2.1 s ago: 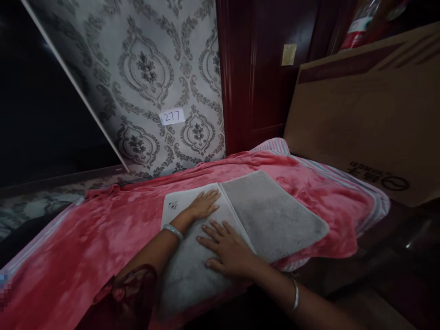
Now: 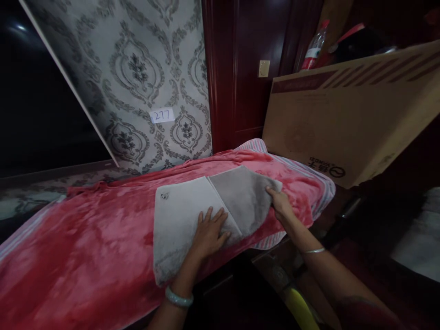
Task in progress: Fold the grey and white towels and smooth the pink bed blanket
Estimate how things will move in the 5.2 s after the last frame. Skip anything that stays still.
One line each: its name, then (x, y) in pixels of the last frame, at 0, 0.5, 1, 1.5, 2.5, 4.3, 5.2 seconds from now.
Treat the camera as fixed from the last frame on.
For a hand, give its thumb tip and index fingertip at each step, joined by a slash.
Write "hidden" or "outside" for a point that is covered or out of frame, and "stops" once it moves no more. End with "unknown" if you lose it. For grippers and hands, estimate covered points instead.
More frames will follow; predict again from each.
grey towel: (214, 213) (197, 217) (200, 217) (200, 216) (199, 216) (201, 223) (183, 203)
left hand: (227, 233)/(228, 213) (185, 212)/(187, 203) (190, 219)/(185, 202) (189, 223)/(184, 205) (181, 224)/(182, 205) (191, 186)/(187, 183) (146, 170)/(137, 172)
right hand: (263, 188)/(263, 189) (209, 247)/(193, 236) (208, 247)/(194, 241) (220, 249)/(211, 245) (213, 255)/(204, 238) (250, 246)/(245, 239) (234, 194)/(231, 190)

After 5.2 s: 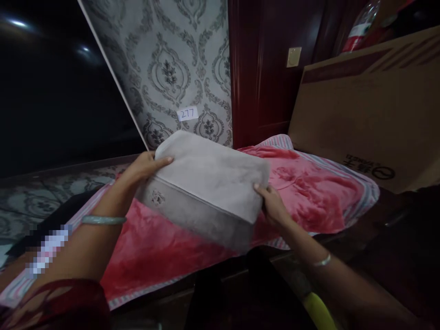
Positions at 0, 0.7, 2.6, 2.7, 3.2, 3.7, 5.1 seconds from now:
grey towel: (205, 188) (206, 210) (206, 205) stops
left hand: (175, 159)/(168, 161) (170, 205)/(169, 207) (162, 189)/(163, 191) (177, 183)/(179, 180) (213, 192)/(207, 184) (183, 195)/(177, 188) (206, 212)/(200, 199)
right hand: (252, 185)/(249, 182) (236, 189)/(237, 186) (219, 185)/(223, 180) (218, 181)/(219, 178) (218, 189)/(215, 181) (218, 188)/(215, 180) (233, 202)/(230, 192)

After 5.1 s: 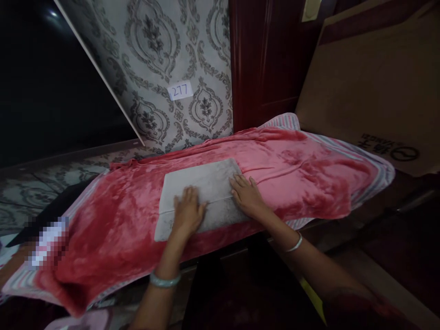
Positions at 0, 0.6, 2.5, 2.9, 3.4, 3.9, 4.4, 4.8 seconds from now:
grey towel: (205, 197) (205, 197) (202, 200) (198, 187) (197, 196) (201, 198) stops
left hand: (203, 202)/(197, 188) (225, 206)/(215, 191) (173, 186)/(172, 188) (164, 172)/(161, 169) (156, 200)/(158, 198) (198, 187)/(194, 175) (190, 184)/(183, 177) (183, 179)/(178, 175)
right hand: (233, 191)/(229, 180) (236, 201)/(230, 188) (230, 168)/(233, 163) (230, 159)/(230, 157) (244, 191)/(238, 188) (225, 174)/(220, 161) (219, 181)/(218, 171) (219, 176)/(216, 169)

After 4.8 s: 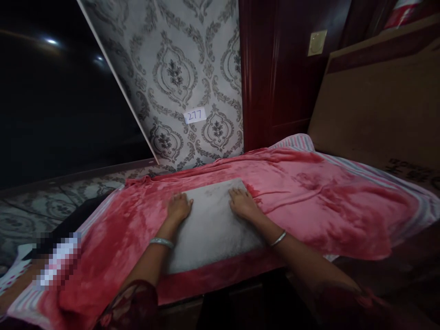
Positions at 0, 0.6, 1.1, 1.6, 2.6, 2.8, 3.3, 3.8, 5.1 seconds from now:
grey towel: (213, 225) (213, 225) (213, 225) (213, 225) (211, 226) (210, 227) (207, 213) (222, 226) (221, 223)
left hand: (194, 198)/(189, 193) (204, 196)/(199, 189) (202, 203)/(198, 196) (241, 230)/(234, 213) (175, 213)/(176, 214) (182, 210)/(182, 215) (172, 205)/(175, 200) (195, 236)/(193, 228) (176, 215)/(179, 211)
right hand: (231, 197)/(228, 189) (226, 192)/(224, 186) (231, 184)/(227, 178) (250, 196)/(244, 189) (248, 200)/(246, 190) (245, 199)/(243, 194) (239, 170)/(236, 167) (261, 206)/(257, 202) (261, 225)/(256, 217)

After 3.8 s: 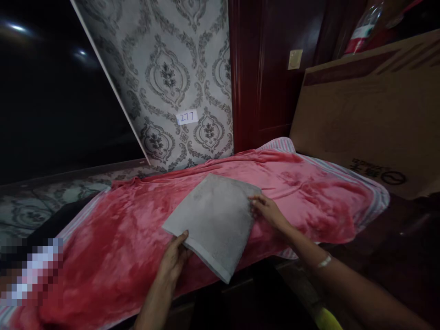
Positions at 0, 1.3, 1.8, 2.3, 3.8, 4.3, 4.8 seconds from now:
grey towel: (217, 220) (215, 218) (214, 220) (211, 218) (211, 221) (251, 214) outside
left hand: (190, 233)/(187, 226) (169, 215)/(172, 212) (174, 201)/(187, 204) (176, 199)/(185, 200) (179, 214)/(186, 208) unknown
right hand: (251, 202)/(247, 199) (251, 219)/(246, 213) (251, 218)/(247, 213) (249, 214)/(245, 211) (237, 200)/(233, 195) (297, 210)/(286, 194) unknown

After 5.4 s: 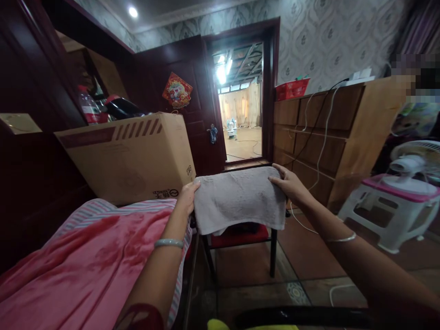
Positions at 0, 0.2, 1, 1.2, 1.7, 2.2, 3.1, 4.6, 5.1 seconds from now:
left hand: (203, 183)/(204, 181) (204, 182)/(204, 181) (229, 186)/(218, 167) (236, 195)/(224, 176) (228, 205)/(217, 177) (233, 209)/(223, 175) (221, 213)/(221, 179) unknown
right hand: (267, 176)/(267, 163) (268, 175)/(267, 162) (242, 181)/(239, 166) (241, 186)/(238, 171) (241, 187)/(239, 172) (240, 195)/(236, 171) (262, 203)/(251, 173) (176, 266)/(167, 254) unknown

